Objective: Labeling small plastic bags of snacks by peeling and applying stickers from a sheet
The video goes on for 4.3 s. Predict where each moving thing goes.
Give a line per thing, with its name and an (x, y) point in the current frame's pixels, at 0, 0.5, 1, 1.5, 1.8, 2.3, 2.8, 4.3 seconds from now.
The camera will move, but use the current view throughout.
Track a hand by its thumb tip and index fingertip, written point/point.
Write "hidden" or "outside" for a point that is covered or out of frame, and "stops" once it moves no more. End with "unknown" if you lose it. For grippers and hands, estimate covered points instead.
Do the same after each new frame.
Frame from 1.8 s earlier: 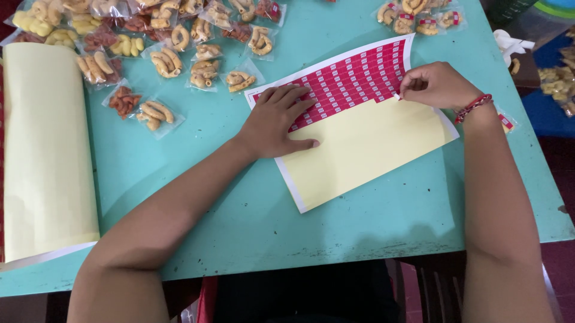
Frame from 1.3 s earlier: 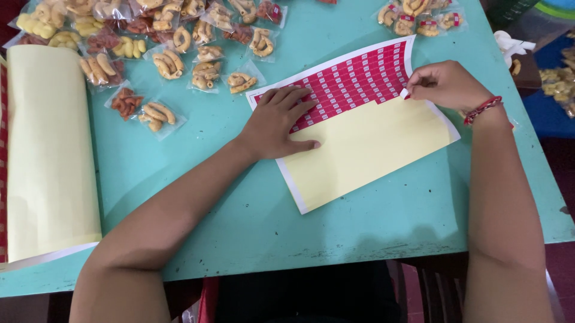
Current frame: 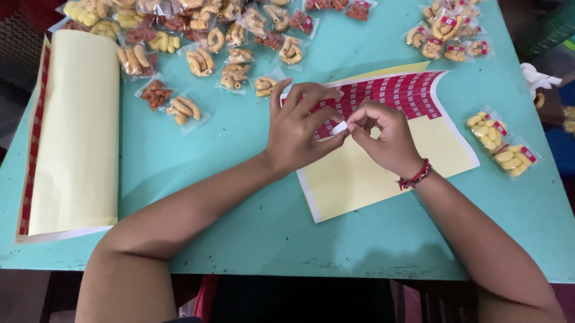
small bag of yellow snacks: (164, 42) (164, 42) (164, 42) (180, 31) (190, 24) (209, 10) (264, 31) (281, 40)
small red sticker: (340, 128) (339, 124) (340, 124) (350, 116) (344, 121) (349, 119) (350, 118) (355, 113)
left hand: (347, 124)/(337, 120) (343, 120)/(336, 117) (344, 122)/(337, 116) (198, 43)/(196, 20) (167, 56)/(172, 64) (222, 13)/outside (257, 6)/(252, 14) (311, 59)/(270, 31)
right hand: (348, 126)/(348, 126) (350, 123)/(351, 124) (353, 122)/(352, 123) (361, 113)/(362, 118) (356, 117)/(355, 123) (360, 115)/(361, 122) (360, 113)/(361, 120) (367, 111)/(365, 115)

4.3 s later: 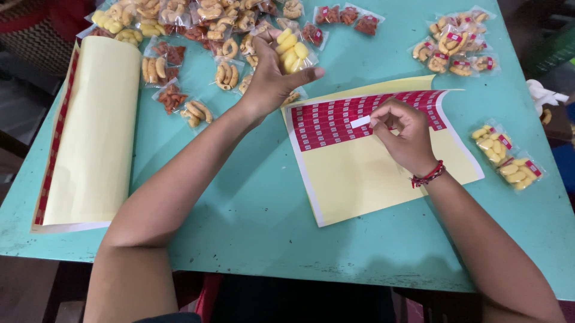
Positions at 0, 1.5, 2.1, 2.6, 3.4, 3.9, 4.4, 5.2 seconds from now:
small bag of yellow snacks: (293, 51) (339, 106) (360, 138) (358, 142) (359, 141) (359, 144) (360, 143) (364, 134)
small red sticker: (360, 122) (382, 114) (366, 146) (364, 147) (361, 144) (359, 147) (358, 146) (363, 136)
left hand: (320, 69)/(282, 43) (349, 106)/(352, 100) (351, 114)/(375, 140) (358, 122)/(381, 146) (357, 123)/(377, 124) (359, 124)/(380, 125) (358, 123)/(379, 125) (365, 136)/(360, 137)
right hand: (372, 120)/(370, 123) (399, 110)/(396, 114) (373, 161)/(380, 149) (367, 162)/(377, 154) (371, 147)/(370, 156) (365, 154)/(368, 161) (364, 154)/(364, 161) (367, 132)/(373, 123)

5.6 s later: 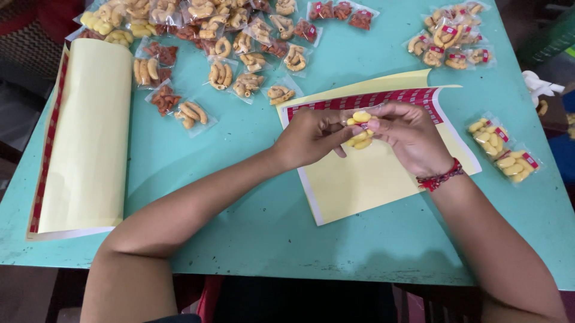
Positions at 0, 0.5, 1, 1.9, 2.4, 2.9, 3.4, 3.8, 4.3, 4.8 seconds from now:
small bag of yellow snacks: (360, 129) (351, 130) (348, 131) (350, 133) (354, 133) (468, 82) (548, 123) (515, 122) stops
small red sticker: (361, 127) (352, 128) (352, 128) (350, 131) (356, 131) (477, 77) (550, 116) (536, 115) (514, 114) (514, 114)
left hand: (356, 133)/(358, 129) (350, 132)/(351, 122) (340, 127)/(346, 130) (353, 137)/(357, 127) (348, 137)/(358, 126) (334, 150)/(357, 130) (334, 146)/(347, 137) (340, 153)/(348, 130) (344, 172)/(345, 125) (344, 172)/(345, 125)
right hand: (370, 124)/(367, 116) (361, 127)/(360, 117) (358, 132)/(355, 121) (360, 132)/(361, 123) (366, 131)/(363, 122) (486, 79)/(491, 63) (563, 102)/(548, 107) (518, 106)/(517, 97) (434, 128)/(435, 123) (433, 124)/(435, 120)

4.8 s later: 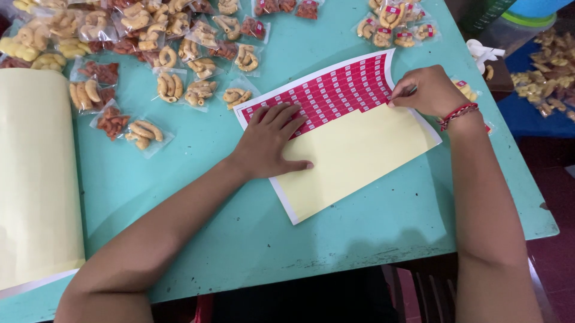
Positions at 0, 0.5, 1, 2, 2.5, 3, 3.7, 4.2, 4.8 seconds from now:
small red sticker: (389, 102) (390, 102) (393, 100) (317, 120) (313, 122) (316, 142) (314, 146) (329, 115) (336, 107)
left hand: (310, 166)/(304, 119) (310, 165)/(304, 118) (311, 166)/(303, 119) (313, 128)/(305, 111) (306, 124)/(303, 118) (313, 139)/(309, 143) (315, 138)/(316, 139) (241, 65)/(214, 76) (221, 78)/(233, 50)
right hand: (389, 104)/(391, 100) (390, 103)/(392, 99) (396, 99)/(394, 98) (328, 113)/(322, 116) (323, 115)/(318, 120) (325, 126)/(316, 130) (319, 138)/(318, 137) (337, 106)/(333, 104) (345, 96)/(343, 98)

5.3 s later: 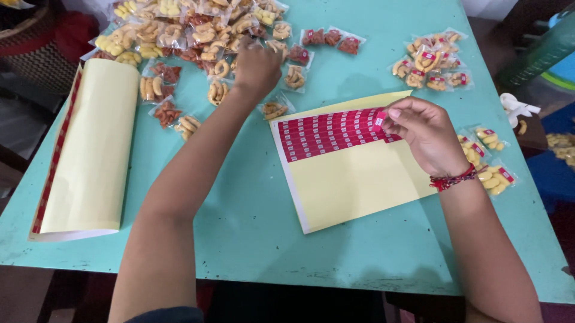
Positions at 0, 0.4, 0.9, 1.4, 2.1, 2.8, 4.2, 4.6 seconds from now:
small bag of red-brown snacks: hidden (302, 81) (336, 131) (348, 118) (338, 129) (334, 134) (329, 135) (329, 134)
small red sticker: (379, 120) (366, 124) (359, 83) (384, 85) (370, 114) (353, 126) (334, 138) (334, 138)
left hand: (271, 60)/(267, 72) (291, 68)/(305, 68) (339, 151)/(342, 124) (323, 117)/(337, 110) (337, 142)/(341, 126) (338, 143)/(335, 138) (333, 151)/(336, 131) (339, 153)/(337, 132)
right hand: (393, 113)/(388, 113) (379, 119)/(375, 118) (350, 140)/(370, 85) (361, 123)/(395, 85) (379, 112)/(381, 110) (361, 121)/(363, 120) (340, 132)/(341, 133) (338, 133)/(339, 133)

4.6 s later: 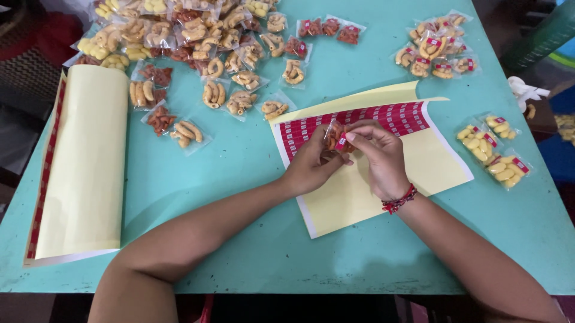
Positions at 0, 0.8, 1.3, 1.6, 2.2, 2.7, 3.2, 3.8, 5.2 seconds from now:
small bag of red-brown snacks: (337, 137) (336, 138) (335, 137) (335, 137) (335, 136) (335, 136) (337, 136) (335, 139) (348, 141)
left hand: (348, 157)/(345, 133) (348, 155)/(345, 134) (345, 151)/(345, 134) (346, 150)/(346, 134) (341, 146)/(344, 134) (337, 143)/(344, 134) (332, 148)/(343, 134) (342, 149)/(343, 133) (343, 138)/(344, 132)
right hand: (347, 135)/(347, 135) (346, 136)/(346, 137) (347, 137)/(348, 135) (346, 136)/(348, 134) (345, 137)/(347, 134) (342, 139)/(346, 134) (343, 137)/(346, 132) (340, 140)/(346, 135) (353, 140)/(360, 128)

